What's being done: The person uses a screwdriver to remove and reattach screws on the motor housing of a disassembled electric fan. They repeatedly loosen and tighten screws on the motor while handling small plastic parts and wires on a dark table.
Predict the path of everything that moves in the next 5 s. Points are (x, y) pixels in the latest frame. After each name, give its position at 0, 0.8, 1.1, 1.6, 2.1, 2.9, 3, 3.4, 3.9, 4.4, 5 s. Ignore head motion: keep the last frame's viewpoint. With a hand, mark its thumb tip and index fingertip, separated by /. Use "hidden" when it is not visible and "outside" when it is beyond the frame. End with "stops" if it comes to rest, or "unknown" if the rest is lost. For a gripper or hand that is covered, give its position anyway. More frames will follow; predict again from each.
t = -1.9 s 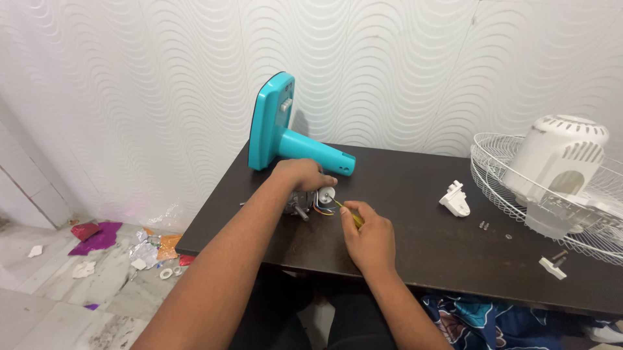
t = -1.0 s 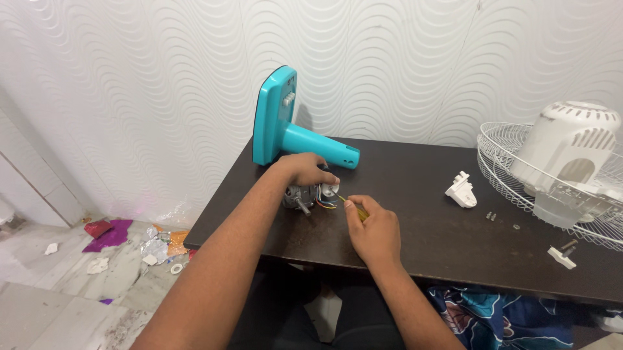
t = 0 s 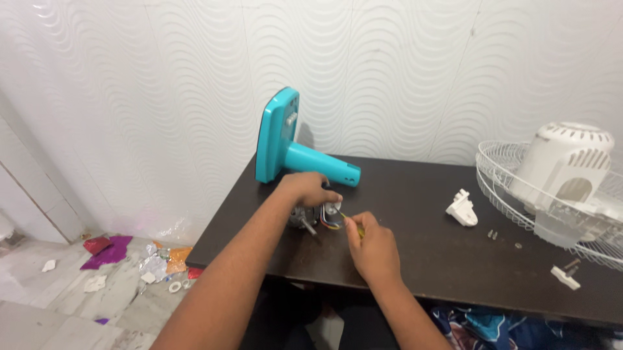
yellow-handled screwdriver: (353, 224) (353, 216) (352, 218) (347, 212) (358, 219) (355, 218) (354, 216) (352, 218) (355, 218) (358, 220) (343, 232)
right hand: (347, 219)/(354, 223) (362, 213)/(349, 217) (354, 217)/(352, 217) (348, 222)/(347, 212) (347, 216)/(350, 211) (348, 217)/(357, 209) (358, 209)/(359, 221) (355, 211)/(359, 222) (355, 213)/(359, 216) (354, 221)/(353, 213) (351, 217)/(356, 208)

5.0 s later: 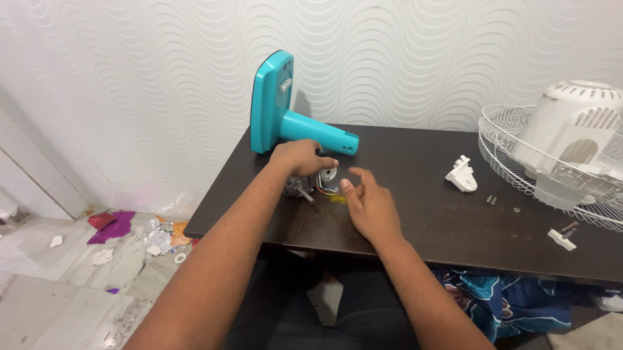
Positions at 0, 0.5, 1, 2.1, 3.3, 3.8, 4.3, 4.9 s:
yellow-handled screwdriver: (337, 198) (341, 207) (373, 179) (360, 185) stops
right hand: (345, 184)/(350, 175) (354, 180)/(361, 188) (378, 183)/(381, 181) (339, 197)/(340, 192) (491, 233)/(487, 225) (488, 248)/(483, 232) (462, 259)/(471, 240) (461, 228)/(477, 216)

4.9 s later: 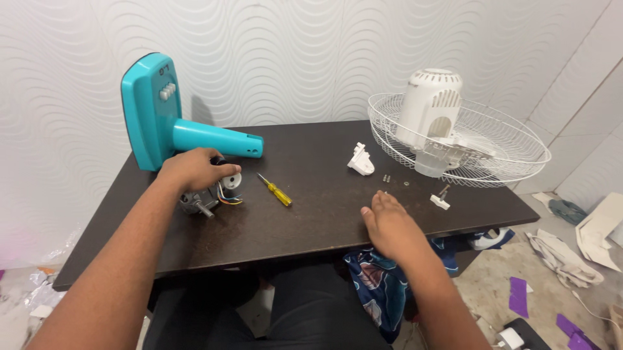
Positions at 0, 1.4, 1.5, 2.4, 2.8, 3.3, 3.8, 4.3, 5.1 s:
yellow-handled screwdriver: (274, 189) (274, 189) (274, 189) (274, 189) (274, 189) (274, 189) (271, 175) (259, 188) (259, 186)
left hand: (239, 172)/(217, 163) (235, 174)/(213, 160) (236, 174)/(213, 160) (215, 160)/(221, 160) (235, 182)/(235, 165) (232, 151)/(221, 168) (243, 173)/(218, 161) stops
right hand: (366, 208)/(378, 195) (346, 198)/(345, 203) (320, 202)/(322, 199) (234, 156)/(231, 155) (230, 146)/(228, 148) (278, 166)/(286, 183) (281, 177)/(275, 175) (258, 183)/(263, 186) (263, 177)/(265, 191)

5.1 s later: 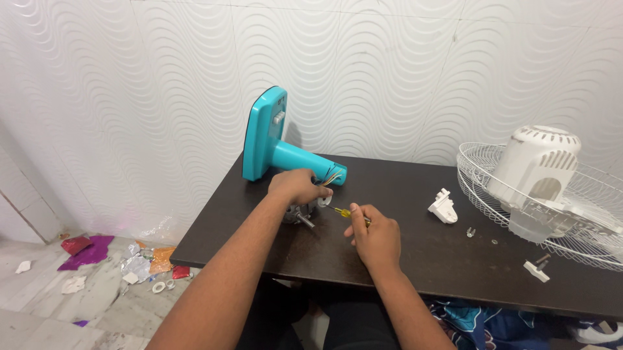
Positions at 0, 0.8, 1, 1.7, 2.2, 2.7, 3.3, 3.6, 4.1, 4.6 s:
right hand: (353, 205)/(350, 219) (347, 213)/(349, 216) (343, 213)/(351, 219) (338, 218)/(345, 210) stops

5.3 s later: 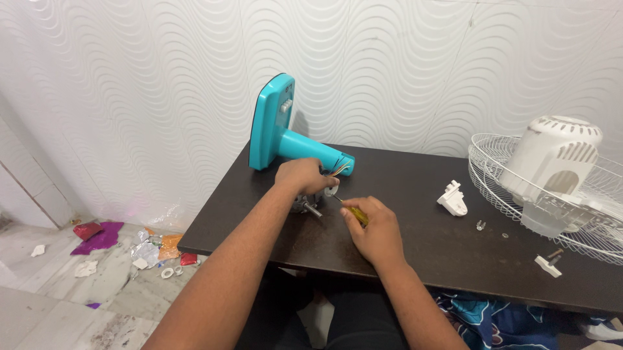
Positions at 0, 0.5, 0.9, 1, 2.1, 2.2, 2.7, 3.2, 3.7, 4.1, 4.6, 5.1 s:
right hand: (344, 210)/(348, 201) (348, 209)/(349, 202) (347, 209)/(351, 200) (349, 205)/(356, 200) (352, 204)/(355, 205) (351, 206)/(354, 203) (355, 210)/(356, 202) (350, 212)/(353, 208) (331, 197)/(340, 197) (337, 198)/(342, 198) (394, 207)/(399, 197) (493, 249)/(499, 244)

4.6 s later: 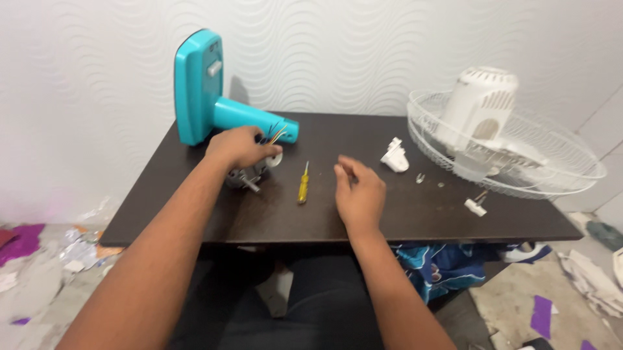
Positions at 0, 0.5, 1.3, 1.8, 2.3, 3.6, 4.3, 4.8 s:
small silver screw: hidden hidden (437, 200) (431, 195) hidden (425, 184) stops
right hand: (338, 168)/(343, 158) (432, 199)/(437, 194) (437, 228)/(439, 213) (427, 224)/(431, 201) (421, 212)/(429, 192) (416, 201)/(432, 183) (417, 199)/(436, 180) (391, 207)/(388, 203)

